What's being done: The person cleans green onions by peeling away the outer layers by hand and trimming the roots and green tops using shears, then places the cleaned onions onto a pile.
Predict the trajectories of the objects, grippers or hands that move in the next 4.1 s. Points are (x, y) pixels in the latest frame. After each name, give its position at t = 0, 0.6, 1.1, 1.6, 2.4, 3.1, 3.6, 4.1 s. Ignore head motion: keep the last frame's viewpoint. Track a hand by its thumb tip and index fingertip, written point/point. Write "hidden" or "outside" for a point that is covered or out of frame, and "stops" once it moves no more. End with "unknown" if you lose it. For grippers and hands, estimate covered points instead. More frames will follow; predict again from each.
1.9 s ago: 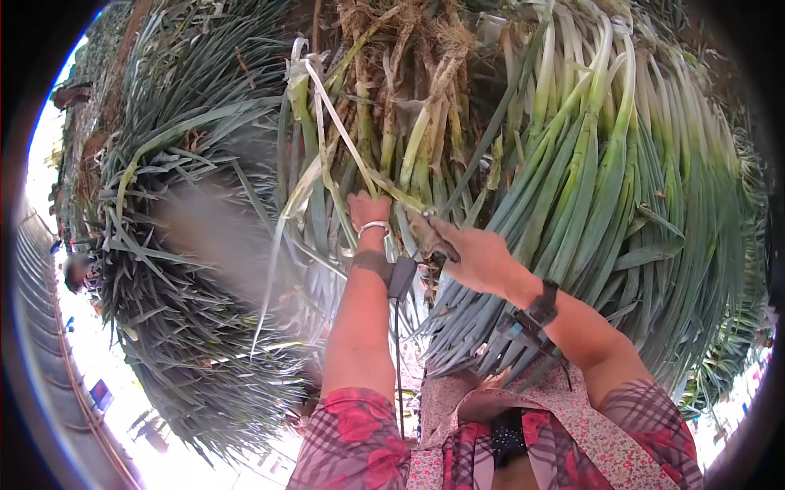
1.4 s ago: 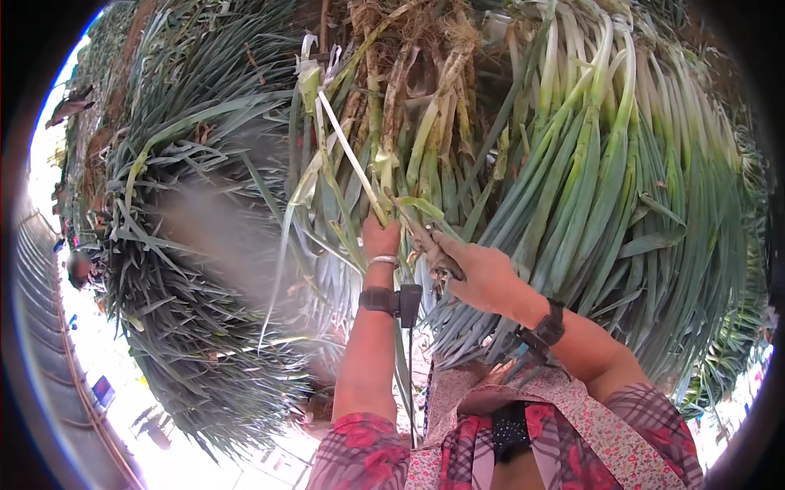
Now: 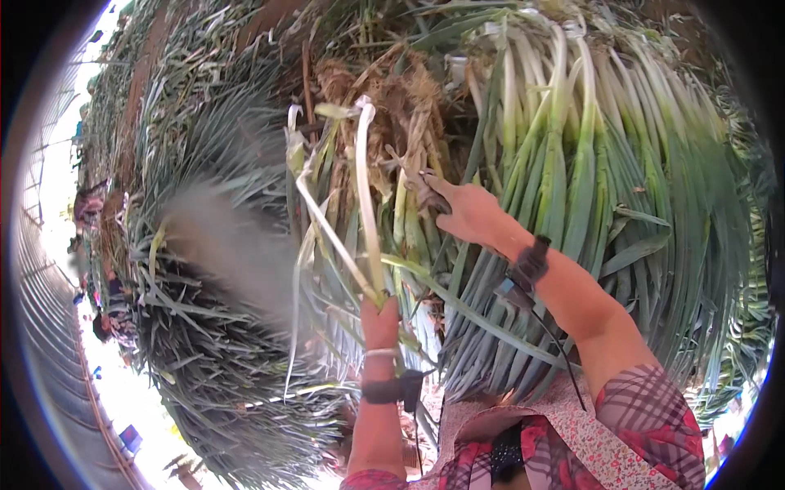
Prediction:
dirt-covered metal shears: (421, 186) (707, 174) (549, 168) (454, 274) (443, 314) (451, 222) (461, 176) (504, 130)
thin green onion: (363, 282) (641, 116) (624, 146) stops
green onion: (374, 263) (623, 109) (582, 149) stops
green onion: hidden hidden (417, 235) (403, 234) (405, 254) (408, 252) (413, 250) (440, 234)
left hand: (392, 297)/(388, 295) (659, 153)/(628, 109) (469, 255)/(459, 249) (400, 252)/(392, 238) (411, 276)/(387, 262) (412, 281)/(396, 269) (419, 283)/(407, 268) (458, 278)/(448, 262)
right hand: (447, 219)/(436, 176) (702, 205)/(708, 158) (558, 202)/(550, 147) (481, 302)/(463, 262) (474, 340)/(454, 298) (468, 257)/(463, 212) (473, 204)/(471, 163) (520, 190)/(502, 113)

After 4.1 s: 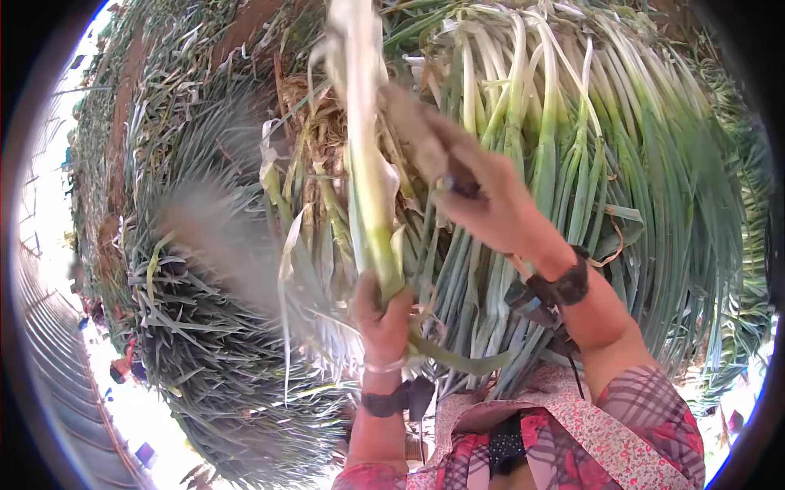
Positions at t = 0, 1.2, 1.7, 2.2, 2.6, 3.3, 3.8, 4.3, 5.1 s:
dirt-covered metal shears: (429, 147) (492, 192) (511, 190) (528, 173) (527, 176) (426, 265) (428, 292) (406, 313) (365, 220)
green onion: (383, 251) (429, 254) (455, 178) (486, 190) stops
long green onion leaf: (438, 146) (438, 146) (438, 146) (446, 135) (418, 83) hidden hidden hidden hidden
thick green onion: hidden hidden hidden hidden hidden (387, 246) (387, 236) (347, 248) (376, 266)
left hand: (405, 290)/(396, 275) (403, 257)/(385, 241) (461, 185)/(452, 185) (451, 176)/(436, 176) outside (397, 262)/(376, 252) (400, 261)/(372, 242) (369, 271)/(339, 265) (399, 283)/(366, 274)
right hand: (451, 205)/(427, 130) (511, 225)/(500, 180) (536, 238)/(525, 181) (551, 216)/(540, 172) (544, 216)/(538, 168) (454, 295)/(437, 254) (455, 324)/(436, 285) (440, 348)/(419, 306) (389, 243)/(371, 205)

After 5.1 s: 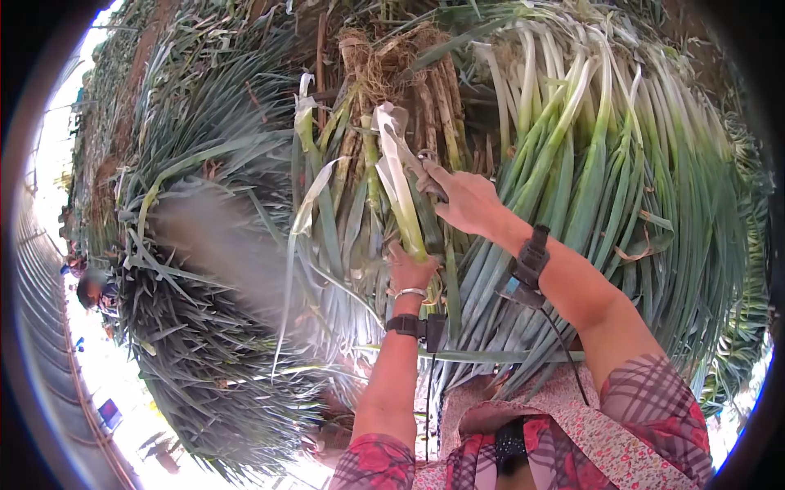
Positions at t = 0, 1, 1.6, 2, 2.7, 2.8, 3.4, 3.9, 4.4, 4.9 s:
dirt-covered metal shears: (424, 176) (412, 163) (435, 145) (665, 143) (631, 149) (636, 187) (611, 91) (493, 237) (451, 268) (447, 272)
thick green onion: (412, 235) (395, 244) (340, 216) (544, 105) (575, 155) (574, 156) (597, 164) (584, 161) stops
green onion: hidden hidden hidden hidden hidden hidden hidden (427, 212) (404, 218) (402, 230)
left hand: (433, 257)/(397, 243) (415, 274)/(389, 265) (368, 243)/(342, 235) (571, 131)/(536, 105) (591, 191)/(564, 168) (588, 188)/(563, 171) (610, 198)/(587, 180) (433, 229)/(423, 226) (412, 226)/(396, 226) (410, 249)/(394, 243)
right hand: (445, 206)/(433, 162) (431, 194)/(423, 154) (464, 192)/(442, 135) (668, 177)/(669, 128) (643, 185)/(639, 142) (650, 225)/(647, 174) (614, 110)/(605, 79) (528, 258)/(499, 224) (486, 298)/(461, 253) (469, 298)/(457, 256)

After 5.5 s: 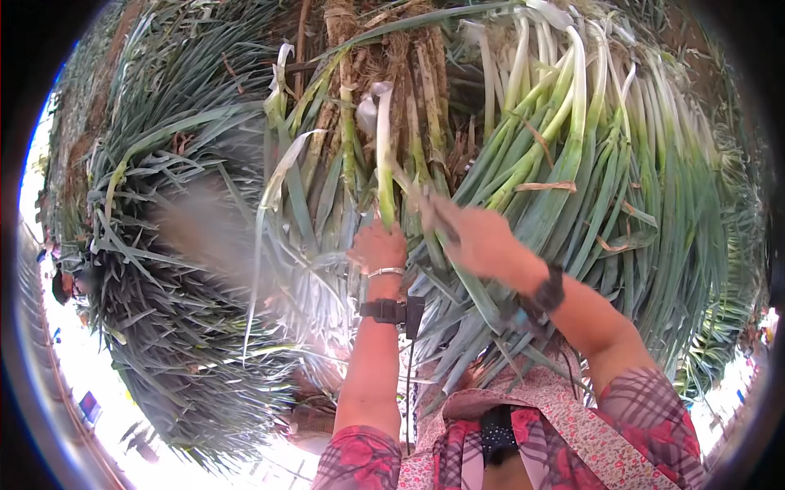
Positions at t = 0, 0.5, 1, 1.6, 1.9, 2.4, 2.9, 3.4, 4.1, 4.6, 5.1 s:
dirt-covered metal shears: (429, 211) (424, 175) (425, 134) (532, 102) (611, 102) (636, 125) (442, 210) (460, 184) (424, 194) (436, 211) (414, 212)
green onion: (388, 211) (391, 219) (397, 211) (457, 157) (546, 125) (604, 162) (595, 148) stops
green onion: hidden hidden hidden hidden hidden hidden (390, 189) (389, 174) (383, 150) (384, 156) (366, 188)
left hand: (396, 227)/(377, 227) (402, 237)/(386, 238) (409, 231)/(405, 237) (479, 170)/(480, 174) (575, 138)/(574, 135) (618, 236)/(606, 185) (400, 210)/(389, 202) (396, 191)/(377, 181) (389, 166)/(378, 156) (389, 181)/(370, 173) (377, 201)/(363, 204)
right hand: (452, 243)/(438, 194) (442, 205)/(434, 160) (445, 163)/(439, 120) (549, 145)/(540, 94) (623, 145)/(617, 100) (643, 156)/(638, 110) (470, 237)/(449, 193) (469, 220)/(470, 183) (444, 221)/(430, 185) (458, 247)/(440, 198) (436, 241)/(430, 203)

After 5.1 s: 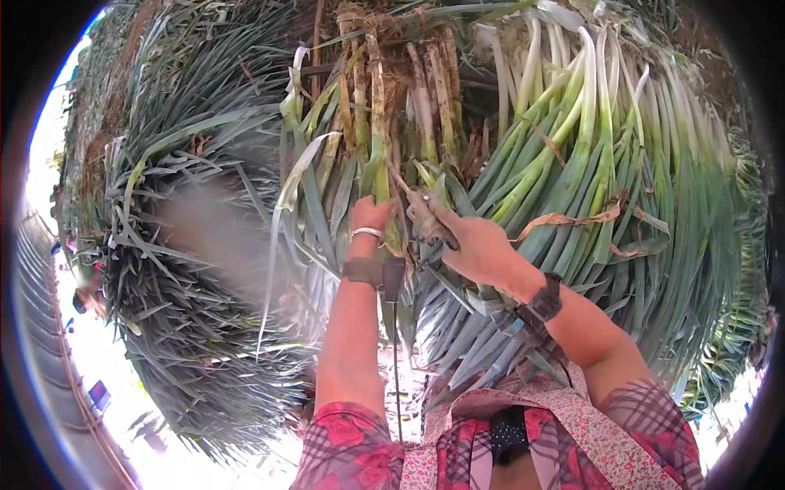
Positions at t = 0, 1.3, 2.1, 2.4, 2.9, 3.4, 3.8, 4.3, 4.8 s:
dirt-covered metal shears: (424, 216) (408, 147) (477, 197) (483, 179) (476, 186) (487, 199) (493, 194) (475, 203) (494, 191)
green onion: (380, 190) (396, 240) (391, 252) (390, 255) (368, 299) outside hidden hidden hidden
bunch of unpeeled green onions: hidden hidden hidden hidden hidden hidden (425, 162) (430, 167) (376, 172)
left hand: (391, 203)/(377, 206) (406, 258)/(405, 247) (402, 272)/(387, 260) (400, 272)/(383, 262) (382, 316)/(365, 309) unknown
right hand: (445, 244)/(440, 207) (429, 174)/(417, 136) (501, 245)/(491, 189) (500, 216)/(492, 165) (492, 217)/(484, 176) (504, 237)/(497, 195) (508, 231)/(500, 187) (496, 234)/(485, 194) (507, 224)/(502, 179)

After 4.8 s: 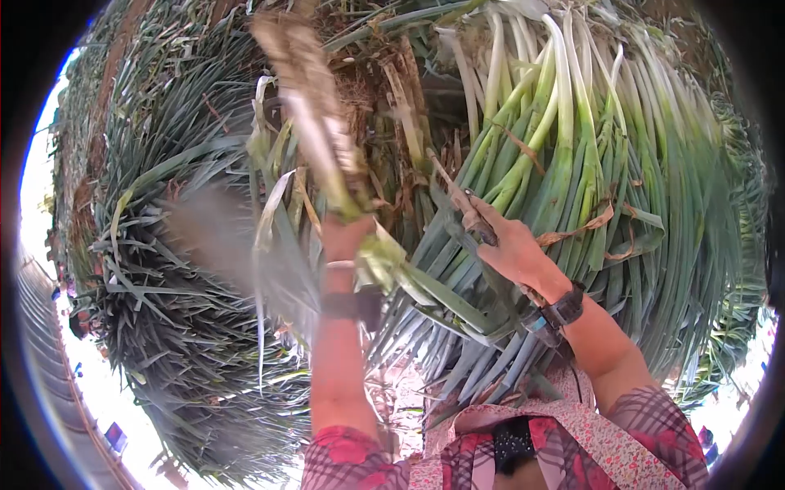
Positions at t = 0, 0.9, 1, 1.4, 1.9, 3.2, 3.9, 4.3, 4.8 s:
dirt-covered metal shears: (470, 213) (428, 235) (433, 209) (425, 257) (428, 183) (432, 226) (435, 264) (416, 268) (393, 252)
bunch of unpeeled green onions: (346, 206) (373, 222) (375, 221) (377, 215) (383, 210) stops
slender green onion: hidden hidden hidden (355, 208) (355, 210) (364, 302) hidden hidden hidden
green onion: hidden hidden hidden hidden hidden hidden (360, 207) (354, 217) (351, 228)
left hand: (370, 220)/(353, 201) (367, 241)/(360, 247) (386, 240)/(376, 242) (382, 239)/(368, 237) (351, 216)/(342, 214) (377, 324)/(370, 308) (346, 192)/(335, 187) (351, 234)/(344, 228) (354, 250)/(346, 244)
right hand: (487, 247)/(477, 198) (449, 276)/(435, 231) (450, 250)/(445, 201) (444, 281)/(436, 242) (443, 217)/(440, 172) (453, 258)/(442, 214) (455, 291)/(442, 248) (442, 296)/(422, 249) (417, 288)/(402, 237)

